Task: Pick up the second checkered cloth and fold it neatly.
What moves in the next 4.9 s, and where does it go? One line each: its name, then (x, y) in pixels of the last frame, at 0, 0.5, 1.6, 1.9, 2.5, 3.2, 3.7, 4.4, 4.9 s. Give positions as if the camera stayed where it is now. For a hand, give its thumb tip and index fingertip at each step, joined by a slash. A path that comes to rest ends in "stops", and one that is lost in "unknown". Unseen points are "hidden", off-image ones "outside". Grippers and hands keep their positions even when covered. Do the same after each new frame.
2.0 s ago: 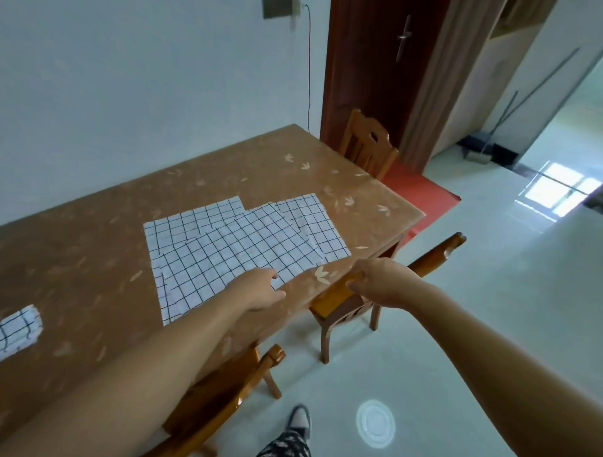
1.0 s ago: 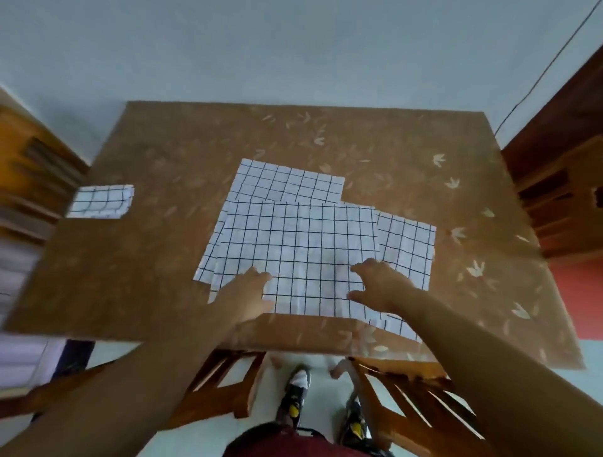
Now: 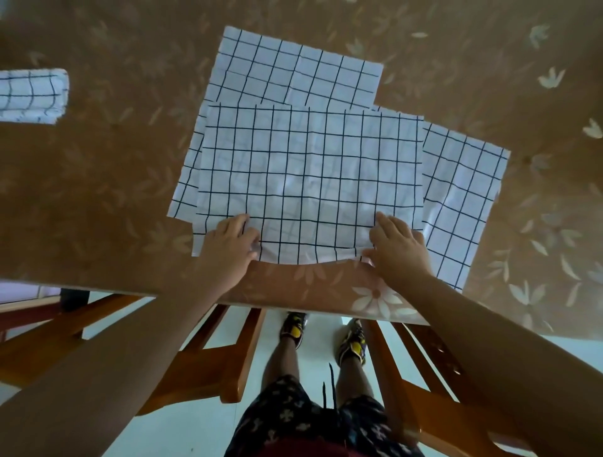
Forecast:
white checkered cloth: (312, 183) (315, 178) (402, 119) (430, 113) (468, 193) (513, 225) (356, 133) (234, 164) (290, 121)
left hand: (251, 253)/(251, 239) (263, 263)/(262, 222) (222, 22)/(225, 46) outside/(297, 18) (456, 152)/(465, 156) (541, 15)/(556, 52) unknown
right hand: (364, 255)/(370, 233) (375, 214)/(385, 220) outside outside outside/(599, 96) unknown

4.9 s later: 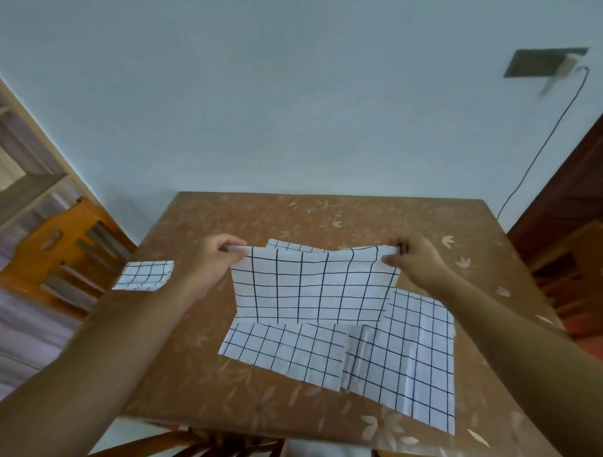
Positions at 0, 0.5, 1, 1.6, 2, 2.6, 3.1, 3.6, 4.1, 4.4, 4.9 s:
white checkered cloth: (312, 285) (348, 277) (342, 298) (387, 304) (425, 320) (448, 337) (467, 350) (470, 337) (553, 376) (552, 379) (503, 335)
left hand: (249, 248)/(249, 244) (279, 239)/(277, 242) (361, 246)/(359, 250) (314, 256)/(313, 271) (381, 294)/(386, 297) (407, 320)/(402, 311) (420, 322)/(424, 311) (423, 308)/(419, 313) (469, 338)/(468, 308) (529, 337)/(523, 326) (468, 296)/(471, 291)
right hand: (383, 258)/(381, 251) (429, 268)/(435, 273) (346, 279)/(352, 288) (427, 255)/(404, 263) (480, 288)/(462, 291) (512, 327)/(512, 316) (523, 332)/(533, 330) (535, 317)/(564, 339) (555, 295)/(583, 322) (548, 314)/(551, 327) (559, 316)/(582, 333)

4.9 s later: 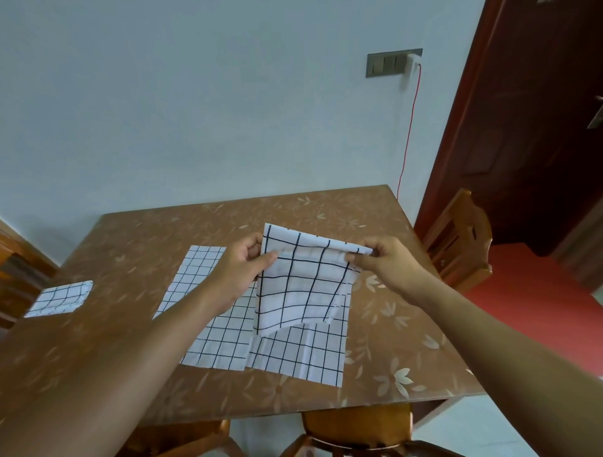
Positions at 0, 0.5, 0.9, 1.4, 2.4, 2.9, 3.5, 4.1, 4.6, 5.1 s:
white checkered cloth: (303, 279) (297, 273) (309, 282) (302, 295) (307, 301) (311, 285) (288, 285) (296, 289) (288, 289) (242, 281)
left hand: (275, 253)/(278, 249) (270, 245)/(270, 236) (268, 254)/(275, 253) (258, 262)/(262, 267) (287, 266)/(288, 247) (287, 264)/(290, 256) (283, 257)/(283, 258) (274, 256)/(270, 259) (259, 252)/(264, 250) (210, 234)/(214, 234)
right hand: (346, 258)/(355, 266) (340, 238)/(328, 247) (321, 255)/(310, 256) (330, 267)/(319, 259) (311, 286)/(300, 279) (317, 271)/(312, 262) (313, 278)/(317, 274) (313, 261)/(325, 265) (309, 254)/(315, 257) (260, 271)/(251, 273)

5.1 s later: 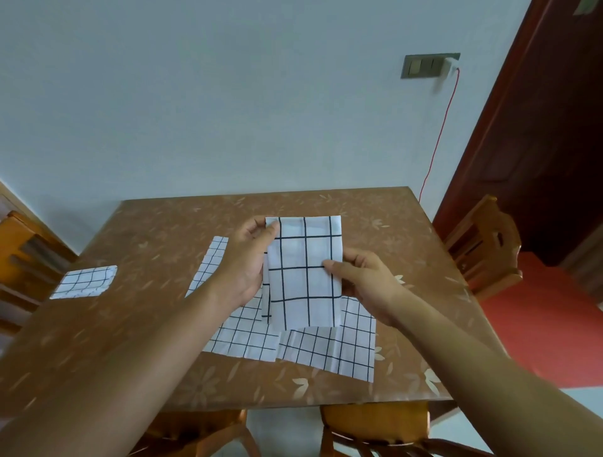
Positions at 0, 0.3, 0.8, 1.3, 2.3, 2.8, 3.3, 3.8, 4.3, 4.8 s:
white checkered cloth: (303, 271) (287, 261) (273, 271) (326, 288) (422, 264) (419, 261) stops
left hand: (278, 224)/(283, 224) (256, 244)/(257, 238) (243, 252)/(251, 257) (311, 283)/(319, 265) (411, 268)/(409, 256) (406, 262)/(402, 256) (417, 261)/(407, 249) (420, 265)/(406, 246) (413, 259)/(400, 240) (376, 276)/(367, 265)
right hand: (326, 262)/(316, 264) (298, 245)/(293, 243) (296, 261)/(300, 276) (344, 297)/(338, 287) (444, 271)/(433, 257) (436, 263)/(429, 248) (422, 254)/(421, 245) (418, 258)/(422, 244) (422, 254)/(426, 239) (419, 269)/(418, 274)

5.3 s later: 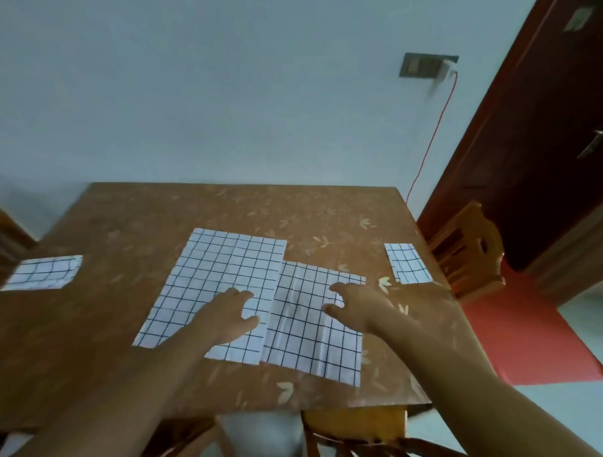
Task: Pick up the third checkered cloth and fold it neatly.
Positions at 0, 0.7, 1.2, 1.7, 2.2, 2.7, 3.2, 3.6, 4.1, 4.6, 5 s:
white checkered cloth: (221, 289) (221, 289) (221, 289) (221, 289) (234, 284) (221, 285) (186, 261) (173, 238) (164, 252) (152, 247) (146, 261)
left hand: (260, 314)/(252, 289) (147, 365)/(152, 330) (154, 353)/(160, 325) (169, 352)/(176, 320) (162, 352)/(170, 319) (119, 303)/(132, 296) (22, 225)/(34, 226) outside (22, 183)/(17, 190) outside outside
right hand: (322, 303)/(332, 284) (219, 340)/(237, 309) (220, 352)/(227, 314) (218, 358)/(221, 324) (227, 336)/(224, 330) (230, 314)/(226, 299) (188, 229)/(196, 235) (88, 174)/(105, 182) (46, 200)/(62, 185) (162, 263)/(168, 266) (133, 221)/(138, 210)

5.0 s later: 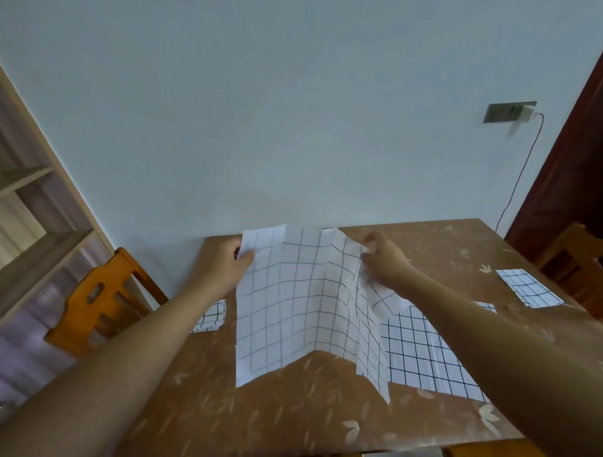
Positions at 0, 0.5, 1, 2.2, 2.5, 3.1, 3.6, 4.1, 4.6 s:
white checkered cloth: (309, 297) (323, 297) (330, 323) (317, 287) (312, 274) (321, 274) (315, 293) (323, 281) (326, 286)
left hand: (254, 251)/(246, 257) (312, 274)/(310, 237) (329, 272)/(322, 268) (266, 245)/(271, 237) (265, 224)/(270, 214) (279, 260)/(281, 261) (269, 248)/(275, 246) (284, 266)/(283, 250) (277, 263)/(273, 267)
right hand: (367, 254)/(363, 245) (363, 253)/(344, 250) (358, 249)/(348, 252) (369, 239)/(368, 233) (354, 245)/(350, 240) (358, 207)/(335, 218) (371, 250)/(375, 246) (372, 258)/(367, 244) (369, 239)/(376, 249)

